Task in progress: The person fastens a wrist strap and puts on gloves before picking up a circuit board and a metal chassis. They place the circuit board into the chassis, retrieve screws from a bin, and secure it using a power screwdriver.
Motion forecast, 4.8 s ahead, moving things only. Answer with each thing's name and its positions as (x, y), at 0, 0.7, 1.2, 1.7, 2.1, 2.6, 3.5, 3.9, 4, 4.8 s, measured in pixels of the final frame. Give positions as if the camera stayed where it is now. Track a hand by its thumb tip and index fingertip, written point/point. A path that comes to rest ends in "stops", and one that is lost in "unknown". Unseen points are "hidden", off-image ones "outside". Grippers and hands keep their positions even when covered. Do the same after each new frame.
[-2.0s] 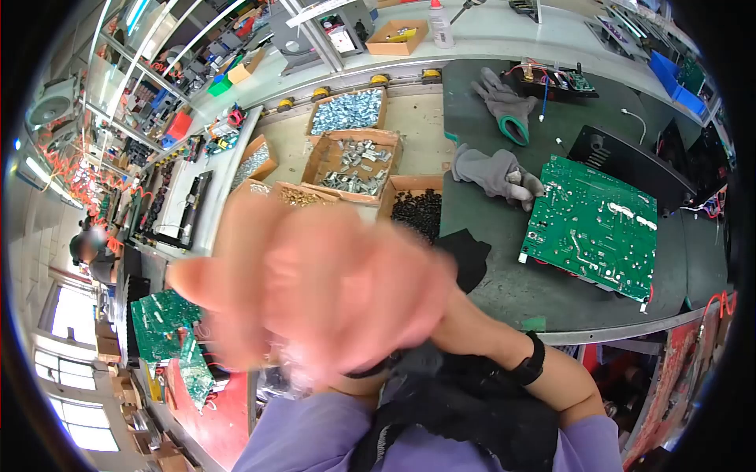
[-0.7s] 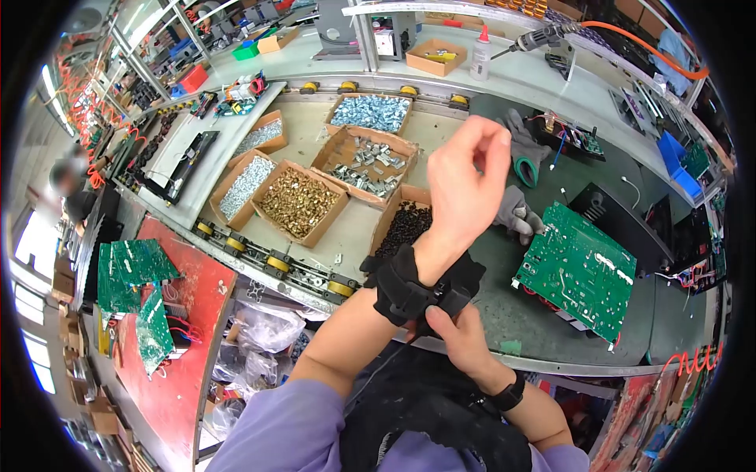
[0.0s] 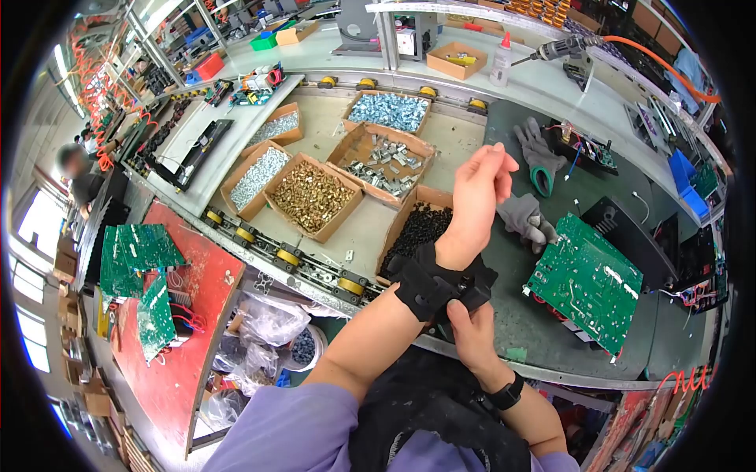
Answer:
left hand: (499, 147)/(506, 170) (547, 198)/(549, 202) (599, 354)/(583, 332) (601, 345)/(595, 313) (604, 336)/(594, 302) (600, 355)/(587, 320) (616, 401)/(633, 399) (582, 407)/(595, 395) (583, 416)/(607, 380) (580, 376)/(592, 357)
right hand: (448, 299)/(442, 290) (640, 214)/(631, 197) (654, 195)/(660, 189) (670, 220)/(669, 207) (661, 228)/(660, 209) (666, 209)/(666, 197) unknown

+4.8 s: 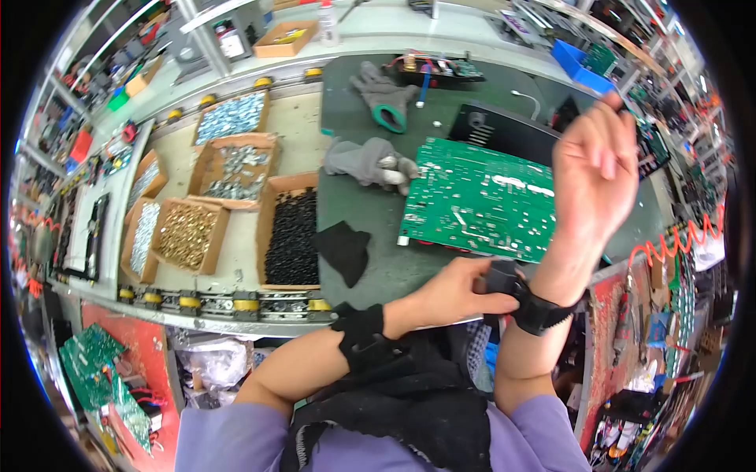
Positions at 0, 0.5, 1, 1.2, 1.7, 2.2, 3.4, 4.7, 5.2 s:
black fabric wristband: (344, 250) (344, 250) (349, 240) (367, 213) (446, 194) (484, 223) (512, 210) (467, 209) (455, 384)
left hand: (510, 308)/(518, 280) (318, 248)/(319, 226) (338, 226)/(337, 227) (367, 242)/(367, 228) (423, 277)/(429, 269) (458, 273)/(468, 263) (498, 267)/(500, 241) (455, 249)/(453, 231) (468, 344)/(482, 340)
right hand: (637, 117)/(627, 100) (564, 208)/(559, 192) (387, 261)/(385, 246) (380, 250)/(374, 241) (453, 159)/(448, 126) (467, 76)/(476, 54) (478, 67)/(486, 57) (366, 83)/(360, 82) (280, 443)/(285, 433)

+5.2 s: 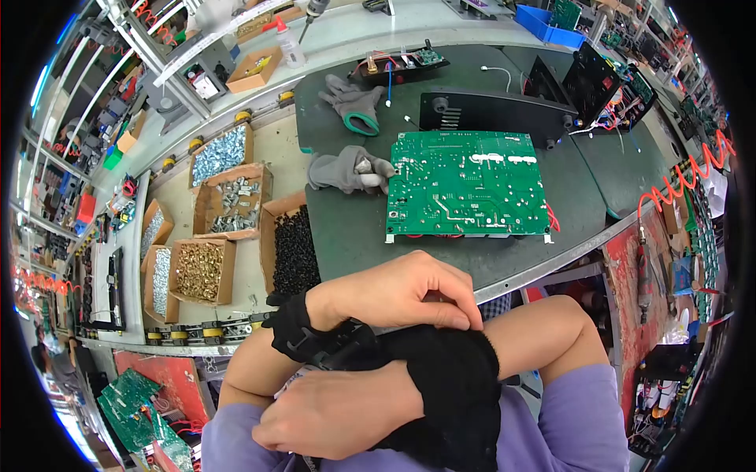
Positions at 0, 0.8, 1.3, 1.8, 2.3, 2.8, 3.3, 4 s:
black fabric wristband: (451, 372) (454, 404) (499, 347) (516, 298) (486, 306) (467, 183) (453, 178) (445, 169)
left hand: (456, 330)/(472, 324) (447, 384)/(458, 362) (458, 331)/(466, 326) (468, 318)/(492, 299) (465, 295)/(481, 264) (454, 222)/(458, 197) (431, 213)/(430, 194) (464, 204)/(450, 210)
right hand: (288, 442)/(293, 433) (312, 468)/(311, 464) (282, 420)/(286, 410) (293, 215)/(281, 215) (288, 292)/(286, 283) (368, 133)/(369, 123) (370, 137)/(367, 126) (376, 130)/(374, 122)

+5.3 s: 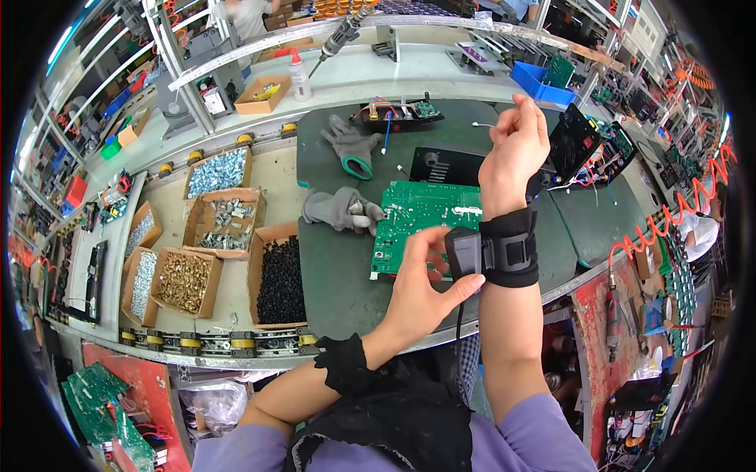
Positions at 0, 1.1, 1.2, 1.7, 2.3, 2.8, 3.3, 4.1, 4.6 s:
black fabric wristband: (509, 245) (514, 298) (512, 286) (495, 258) (510, 251) (516, 233) (540, 248) (534, 260) (536, 268)
left hand: (475, 278)/(451, 238) (504, 283)/(509, 265) (496, 272)/(504, 256) (485, 285)/(450, 263) (458, 277)/(465, 270) (510, 287)/(524, 272) (467, 287)/(467, 272) (481, 313)/(483, 307) (496, 298)/(493, 286)
right hand: (528, 98)/(514, 96) (557, 128)/(554, 122) (559, 127)/(551, 121) (474, 124)/(474, 122) (525, 136)/(518, 132) (517, 124)/(513, 125) (551, 139)/(551, 144) (553, 139)/(556, 147) (562, 147)/(566, 160)

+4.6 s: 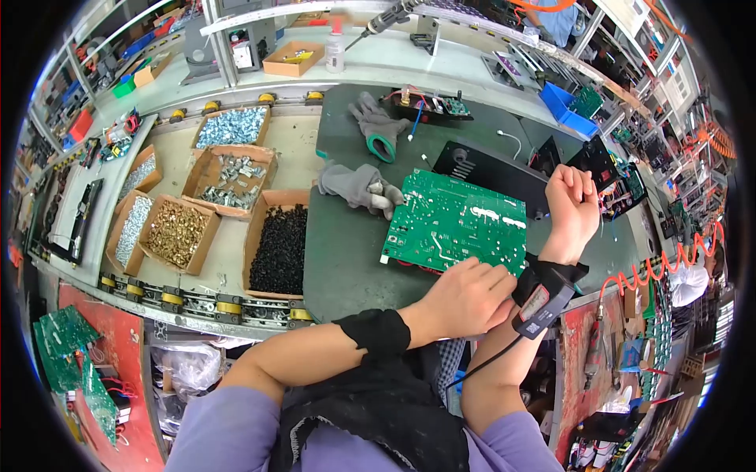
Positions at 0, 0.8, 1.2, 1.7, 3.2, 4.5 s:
black fabric wristband: (548, 281) (531, 286) (540, 281) (562, 343) (548, 363) (536, 343)
left hand: (505, 303)/(505, 291) (475, 329)/(464, 321) (477, 286)/(469, 281) (513, 362)/(522, 325) (529, 370)/(530, 358) (512, 342)/(523, 330)
right hand: (588, 174)/(590, 186) (575, 169)/(571, 167) (611, 157)/(609, 151) (659, 229)/(657, 215) (641, 279)/(640, 269) (612, 251)/(611, 246)

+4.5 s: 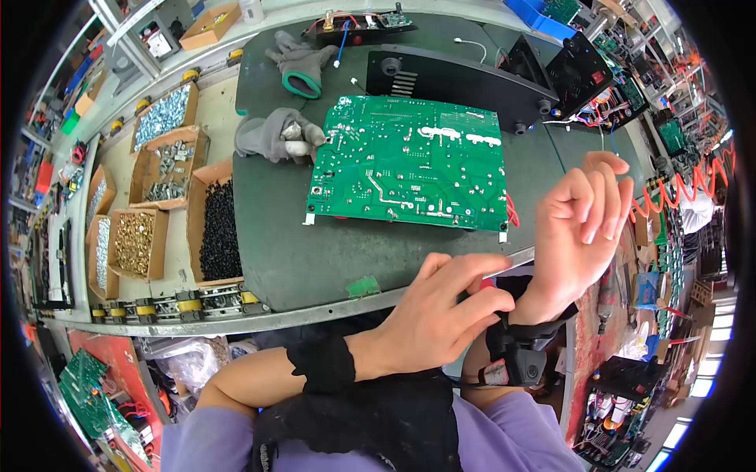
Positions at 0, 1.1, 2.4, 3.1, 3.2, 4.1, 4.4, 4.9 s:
black fabric wristband: (526, 316) (524, 313) (540, 256) (547, 272) (564, 275) (533, 321) (527, 321) (514, 324)
left hand: (492, 315)/(505, 300) (479, 328)/(477, 279) (497, 305)/(508, 291) (489, 304)/(497, 300) (499, 293)/(502, 290) (494, 331)/(489, 323) (491, 341)/(494, 334) (478, 322)/(495, 322)
right hand: (633, 177)/(631, 169) (633, 194)/(629, 186) (596, 158)/(594, 153) (624, 156)/(618, 171) (641, 163)/(631, 187) (728, 251)/(719, 256) unknown

